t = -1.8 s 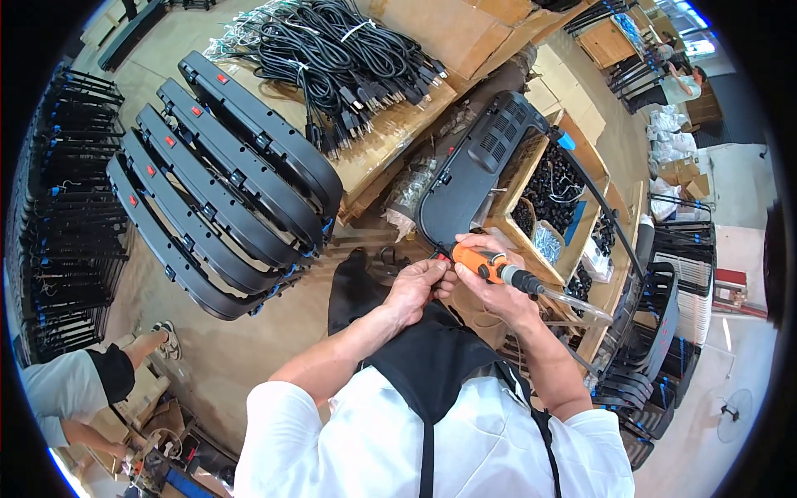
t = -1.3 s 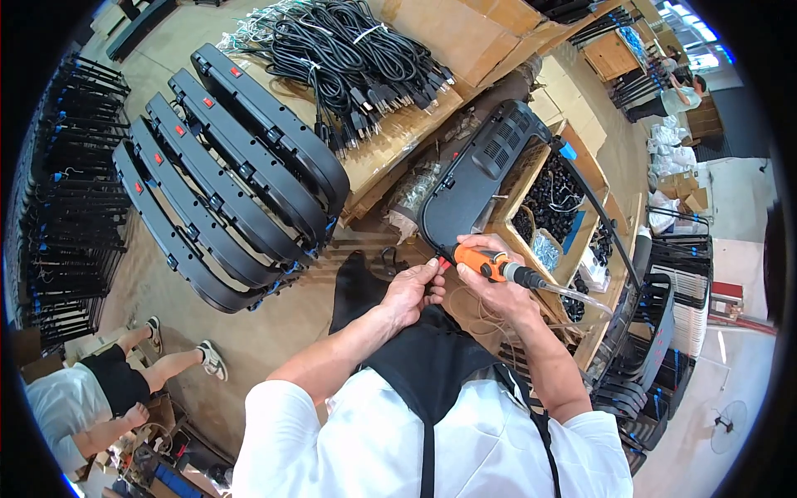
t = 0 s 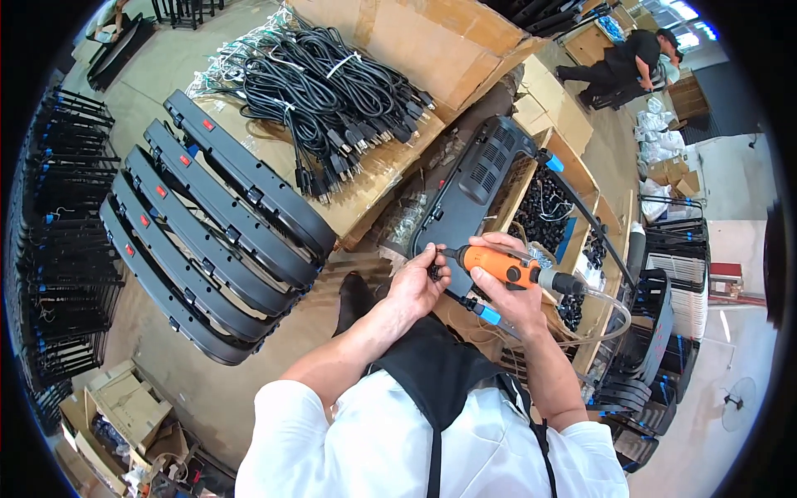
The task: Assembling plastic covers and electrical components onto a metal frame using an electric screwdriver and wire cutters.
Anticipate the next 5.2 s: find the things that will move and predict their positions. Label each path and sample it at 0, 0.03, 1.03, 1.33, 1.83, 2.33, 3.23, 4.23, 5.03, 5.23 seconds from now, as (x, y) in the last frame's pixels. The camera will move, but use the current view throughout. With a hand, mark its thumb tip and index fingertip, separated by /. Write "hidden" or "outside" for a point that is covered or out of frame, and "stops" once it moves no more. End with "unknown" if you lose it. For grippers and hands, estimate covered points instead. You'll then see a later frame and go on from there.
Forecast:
orange powered screwdriver: (506, 268) (504, 265) (473, 229) (470, 227) (470, 232) (519, 249) (594, 150) (572, 138) (588, 140) (587, 138)
handful of small black screws: (435, 270) (434, 268) hidden hidden (422, 281) (436, 249) hidden hidden (516, 168) (520, 161)
left hand: (429, 246)/(441, 252) (429, 245)/(442, 251) (433, 262)/(441, 266) (423, 259)/(434, 266) (417, 249)/(431, 257) (432, 222)/(443, 228) (516, 222)/(520, 228) (518, 172)/(522, 183) (508, 146)/(518, 150) (512, 141)/(523, 144)
right hand: (475, 274)/(487, 239) (475, 271)/(486, 236) (443, 239)/(446, 216) (442, 238)/(444, 214) (441, 241)/(445, 214) (488, 253)/(502, 218) (579, 147)/(583, 135) (556, 143)/(557, 133) (570, 139)/(571, 123) (570, 138)/(572, 122)

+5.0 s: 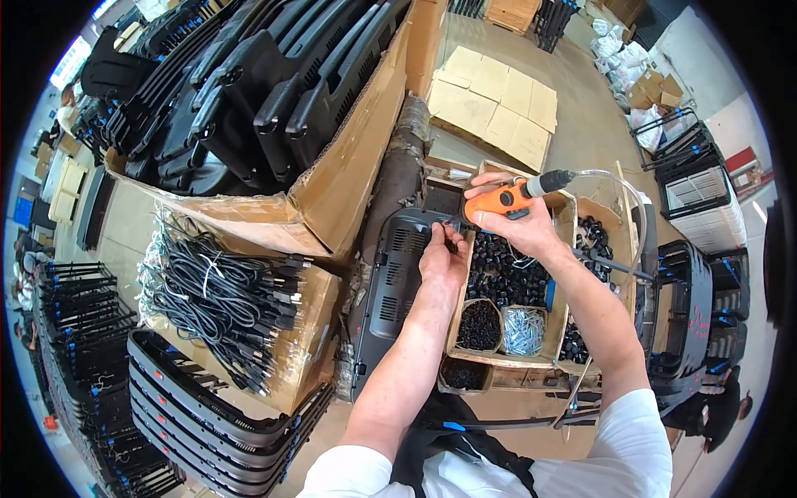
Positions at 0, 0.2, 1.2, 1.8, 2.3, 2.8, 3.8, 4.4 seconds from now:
orange powered screwdriver: (508, 198) (503, 196) (454, 174) (458, 167) (452, 170) (459, 185) (402, 213) (395, 216)
handful of small black screws: (451, 247) (450, 240) hidden (442, 297) (440, 297) (425, 267) (433, 286) (453, 337)
left hand: (432, 224)/(445, 223) (432, 218)/(445, 217) (451, 269)/(465, 272) (432, 272)/(442, 269) (425, 270)/(439, 272) (405, 248)/(420, 244) (419, 268)/(432, 270) (448, 324)/(458, 316)
right hand: (477, 217)/(477, 182) (476, 216)/(477, 181) (434, 197)/(435, 174) (437, 194)/(437, 174) (433, 198)/(433, 181) (434, 206)/(436, 176) (391, 231)/(390, 204) (388, 235)/(389, 215)

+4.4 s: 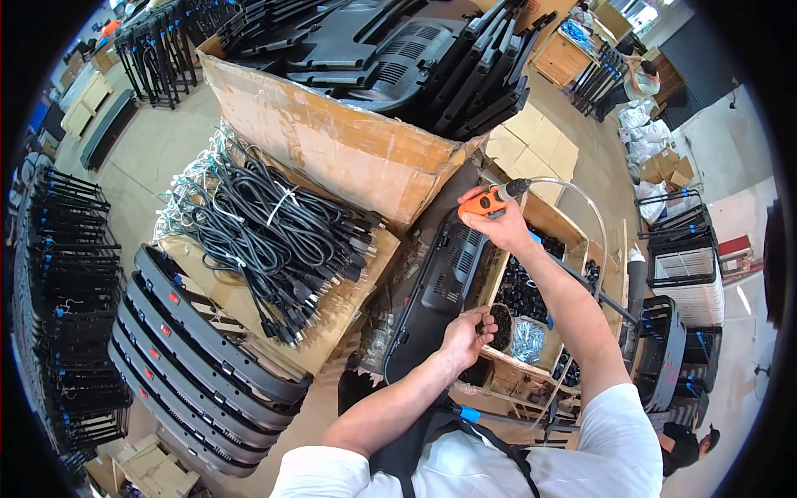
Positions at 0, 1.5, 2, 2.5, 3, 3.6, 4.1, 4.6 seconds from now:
orange powered screwdriver: (488, 202) (592, 429) (523, 491) (511, 407) (507, 387) stops
black metal frame with vented plastic cover: (438, 289) (438, 289) (430, 295) (427, 280) (416, 287) (430, 287) (425, 279) (442, 289)
handful of small black screws: (481, 327) (478, 362) hidden hidden hidden hidden hidden hidden
left hand: (479, 315)/(487, 309) (488, 344)/(494, 351) (481, 414)/(474, 397) (469, 399)/(445, 388) (465, 397)/(437, 393) (486, 402)/(459, 398) (485, 398)/(462, 395) (490, 401)/(478, 395)
right hand: (466, 219)/(468, 203) (567, 411)/(586, 392) (517, 479)/(520, 478) (506, 395)/(504, 394) (471, 411)/(466, 413) (568, 278)/(567, 268) (564, 238)/(566, 251) (572, 263)/(579, 262)

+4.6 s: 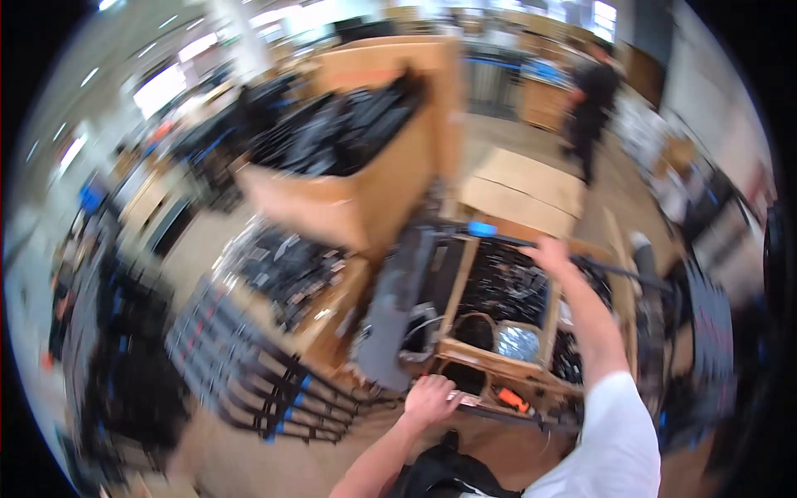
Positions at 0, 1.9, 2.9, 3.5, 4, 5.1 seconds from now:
black metal frame with vented plastic cover: (396, 299) (48, 387) (243, 402) (246, 389) (225, 389) (254, 349)
left hand: (461, 394)/(450, 391) (122, 458)/(130, 439) (201, 390)/(198, 383) (207, 375)/(204, 369) (182, 383)/(193, 378) (371, 450)/(365, 449)
right hand: (520, 251)/(534, 251) outside/(406, 445) (295, 475)/(296, 469) (293, 459)/(304, 453) (306, 459)/(312, 456) outside

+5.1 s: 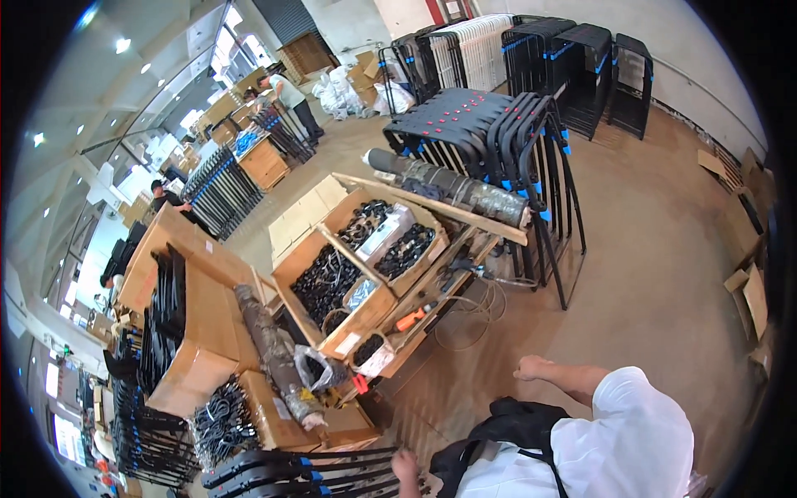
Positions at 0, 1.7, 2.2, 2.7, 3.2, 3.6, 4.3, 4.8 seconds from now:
black metal frame with red switch and blue tape: (536, 124) (536, 124) (536, 124) (534, 133) (560, 133) (597, 192) (421, 199) (277, 363)
left hand: (408, 450)/(407, 455) (385, 124)/(377, 130) (431, 233)/(434, 236) (515, 183)/(503, 181) (557, 157)/(551, 165) (607, 204)/(599, 213) (447, 272)/(447, 281) (310, 392)/(318, 395)
right hand: (517, 375)/(523, 373) (445, 146)/(427, 130) (442, 171)/(432, 157) (570, 272)/(570, 276) (574, 282)/(565, 294) (587, 276)/(573, 273) (590, 231)/(578, 240) (494, 186)/(495, 198)

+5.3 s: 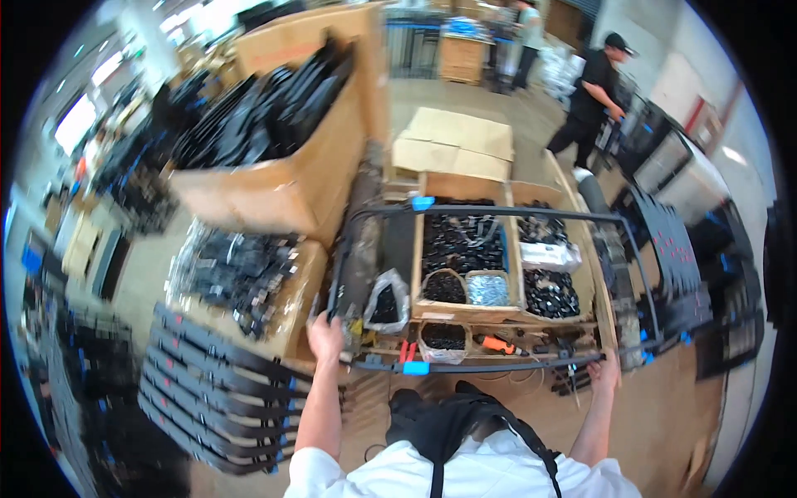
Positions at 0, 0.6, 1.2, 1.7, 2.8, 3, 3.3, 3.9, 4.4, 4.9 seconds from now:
black metal frame with red switch and blue tape: (336, 274) (390, 260) (330, 265) (408, 271) stops
black pneumatic driver: (567, 352) (567, 352) (564, 350) (543, 337) (659, 360) (660, 356) (658, 359) (653, 361) (655, 354) (650, 248)
left hand: (335, 318)/(328, 311) (318, 324)/(307, 318) (314, 319)/(303, 313) (424, 289)/(423, 283) (674, 344)/(669, 347) (673, 340)/(669, 344) (668, 343)/(664, 346) (667, 345)/(662, 349) (669, 335)/(664, 340) (662, 229)/(659, 234)
right hand: (607, 347)/(599, 350) (577, 362)/(568, 365) (559, 365)/(564, 363) (546, 345)/(548, 343) (657, 360)/(653, 370) (657, 358)/(653, 370) (655, 359)/(651, 368) (645, 367)/(645, 370) (650, 351)/(647, 356) (651, 249)/(648, 256)

